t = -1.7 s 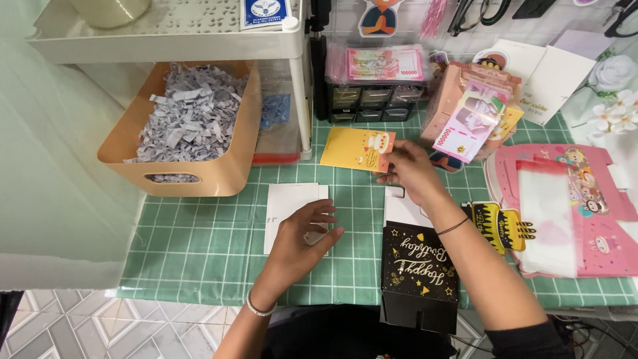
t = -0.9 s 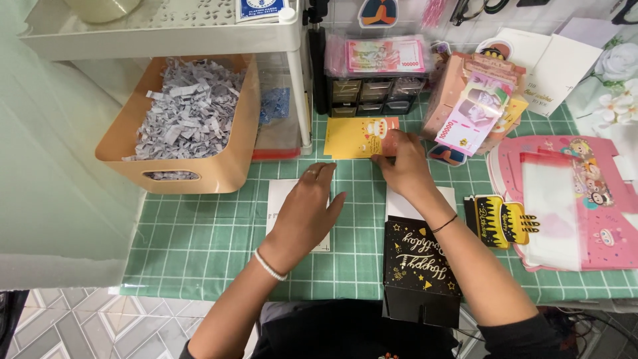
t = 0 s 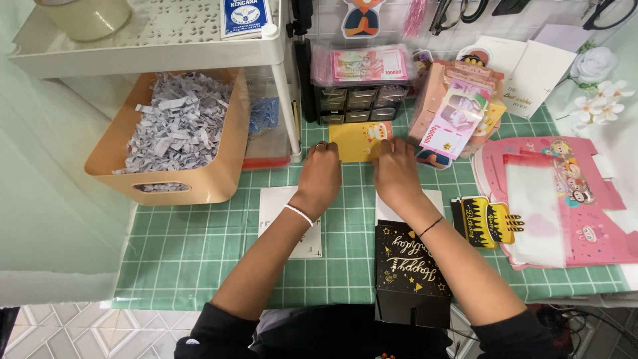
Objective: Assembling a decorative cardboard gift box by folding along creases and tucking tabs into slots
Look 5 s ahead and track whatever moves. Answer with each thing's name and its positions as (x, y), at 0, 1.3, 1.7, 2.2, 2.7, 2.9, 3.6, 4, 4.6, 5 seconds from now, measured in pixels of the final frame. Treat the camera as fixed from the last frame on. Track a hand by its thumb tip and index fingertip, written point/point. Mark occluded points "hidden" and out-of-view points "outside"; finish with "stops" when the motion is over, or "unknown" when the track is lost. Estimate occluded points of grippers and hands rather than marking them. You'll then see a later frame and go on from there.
white Happy Birthday cards: (279, 211) (279, 211) (279, 211) (294, 222) (298, 222) (301, 223) (312, 258) (321, 260) (329, 237) (334, 238)
left hand: (336, 165)/(330, 158) (339, 163)/(340, 156) (341, 172)/(338, 162) (307, 249)/(266, 223) (312, 256)/(264, 207) (311, 256)/(269, 207) (297, 267)/(339, 250) (312, 248)/(334, 234) (327, 253)/(341, 245) (295, 225)/(356, 247)
right hand: (376, 163)/(384, 146) (388, 161)/(385, 151) (387, 164)/(382, 156) (321, 191)/(322, 189) (309, 202)/(314, 187) (310, 205)/(313, 191) (323, 272)/(302, 205) (337, 312)/(301, 218) (337, 293)/(321, 200) (359, 206)/(346, 199)

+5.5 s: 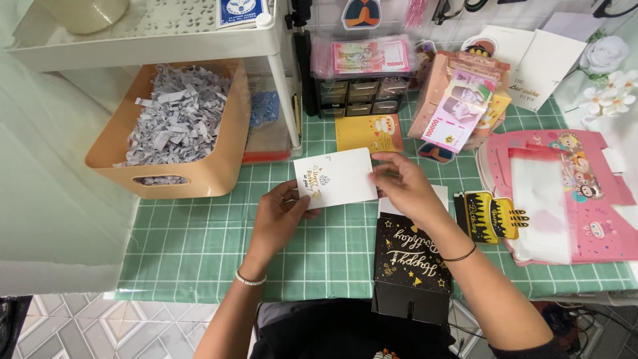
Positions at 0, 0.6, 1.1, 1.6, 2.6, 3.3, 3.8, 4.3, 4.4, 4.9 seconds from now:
white Happy Birthday cards: (335, 178) (343, 154) (337, 141) (335, 136) stops
left hand: (307, 199)/(305, 181) (311, 183)/(306, 163) (313, 163)/(315, 157) (312, 160)/(314, 152) (325, 158)/(321, 159) (332, 161)/(329, 164) (335, 164)/(332, 169) (325, 163)/(336, 153) (330, 157)/(339, 151) (340, 150)/(346, 150)
right hand: (369, 180)/(372, 160) (365, 172)/(366, 152) (358, 160)/(360, 140) (357, 155)/(358, 140) (360, 152)/(354, 152) (427, 201)/(415, 189) (434, 257)/(443, 248) stops

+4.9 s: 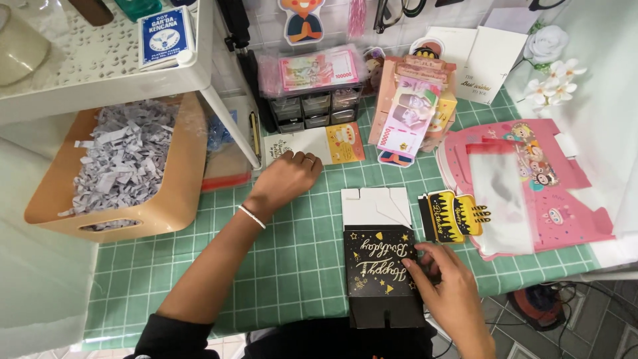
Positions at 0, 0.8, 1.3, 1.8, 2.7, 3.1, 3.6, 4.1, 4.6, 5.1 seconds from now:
yellow cake-print cards: (341, 144) (341, 140) (335, 152) (369, 192) (285, 196) (240, 230) (236, 225) (292, 188) (544, 75) (566, 68)
white Happy Birthday cards: (297, 146) (297, 145) (301, 168) (321, 216) (300, 255) (277, 283) (265, 279) (308, 251) (498, 154) (532, 141)
left hand: (304, 166)/(310, 166) (308, 162)/(316, 160) (291, 190)/(304, 178) (339, 250)/(338, 238) (284, 238)/(274, 245) (239, 275)/(244, 277) (230, 281)/(238, 279) (282, 228)/(282, 225) (305, 227)/(308, 223) (303, 225)/(306, 224)
right hand: (407, 265)/(414, 251) (407, 264)/(414, 250) (422, 257)/(427, 250) (359, 227)/(351, 208) (307, 237)/(300, 235) (272, 257)/(263, 258) (268, 259)/(260, 258) (312, 233)/(304, 229) (517, 157)/(518, 141) (555, 133)/(554, 120)

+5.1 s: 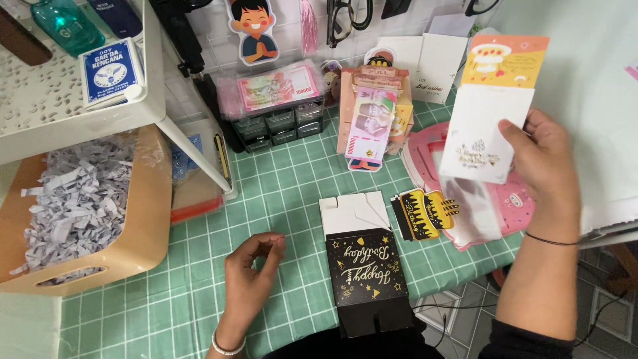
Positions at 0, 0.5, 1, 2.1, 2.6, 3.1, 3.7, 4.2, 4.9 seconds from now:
yellow cake-print cards: (503, 66) (454, 137) (438, 131) stops
white Happy Birthday cards: (484, 134) (505, 162) (488, 148) (479, 152) stops
flat black Happy Birthday box: (365, 263) (365, 263) (365, 263) (365, 266) (338, 260) (321, 246) (315, 245) (307, 248) (301, 243)
black and yellow cake cutouts: (424, 213) (424, 213) (424, 213) (424, 213) (424, 213) (416, 211) (424, 199) (444, 181) (450, 183)
left hand: (282, 242)/(285, 241) (288, 245)/(289, 243) (290, 246)/(292, 243) (338, 270)/(324, 249) (301, 263)/(284, 241) (290, 247)/(282, 215) (288, 243)/(284, 220) (281, 243)/(277, 222) (273, 236)/(272, 209)
right hand: (502, 125)/(500, 113) (504, 141)/(508, 150) (485, 128)/(486, 139) (385, 270)/(396, 242) (366, 266)/(367, 237) (402, 229)/(403, 193) (430, 191)/(420, 174) (437, 171)/(438, 149) (334, 236)/(338, 205)

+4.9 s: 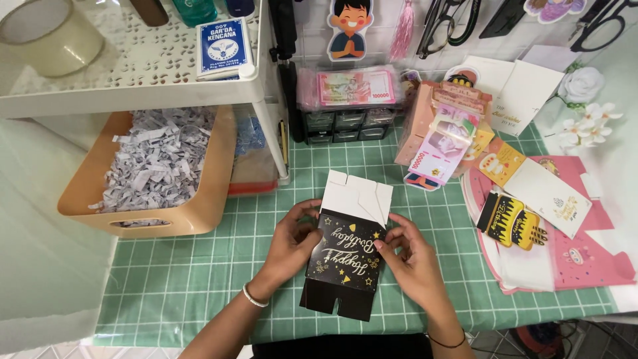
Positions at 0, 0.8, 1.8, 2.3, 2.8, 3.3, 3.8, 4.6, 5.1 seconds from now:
flat black Happy Birthday box: (347, 245) (348, 248) (350, 247) (350, 249) (351, 245) (353, 245) (353, 245) (350, 216) (348, 205)
left hand: (319, 231)/(323, 204) (319, 234)/(323, 205) (323, 231)/(323, 205) (324, 232)/(323, 206) (325, 231)/(325, 210) (327, 231)/(327, 209) (325, 231)/(321, 211) (323, 226)/(315, 218) (318, 229)/(311, 228)
right hand: (377, 245)/(387, 216) (378, 247)/(391, 214) (379, 247)/(386, 222) (379, 247)/(386, 223) (382, 245)/(388, 221) (380, 248)/(390, 221) (381, 248)/(390, 260) (380, 241)/(385, 251) (375, 243)/(386, 254)

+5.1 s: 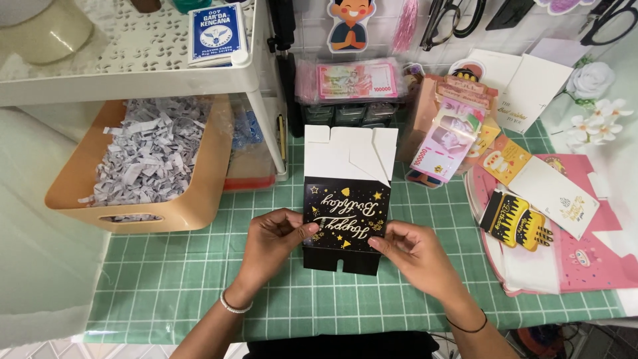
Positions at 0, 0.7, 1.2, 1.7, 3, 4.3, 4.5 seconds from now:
flat black Happy Birthday box: (346, 202) (360, 216) (354, 215) (349, 216) (335, 244) (347, 206) (327, 218)
left hand: (315, 227)/(307, 226) (329, 245)/(323, 238) (318, 219)/(317, 228) (313, 210)/(312, 207) (334, 274)/(336, 204) (317, 225)/(314, 231) (318, 250)/(315, 226)
right hand: (373, 243)/(384, 254) (394, 225)/(395, 235) (394, 215)/(387, 222) (384, 220)/(379, 231) (345, 291)/(347, 203) (363, 253)/(370, 222) (358, 255)/(359, 232)

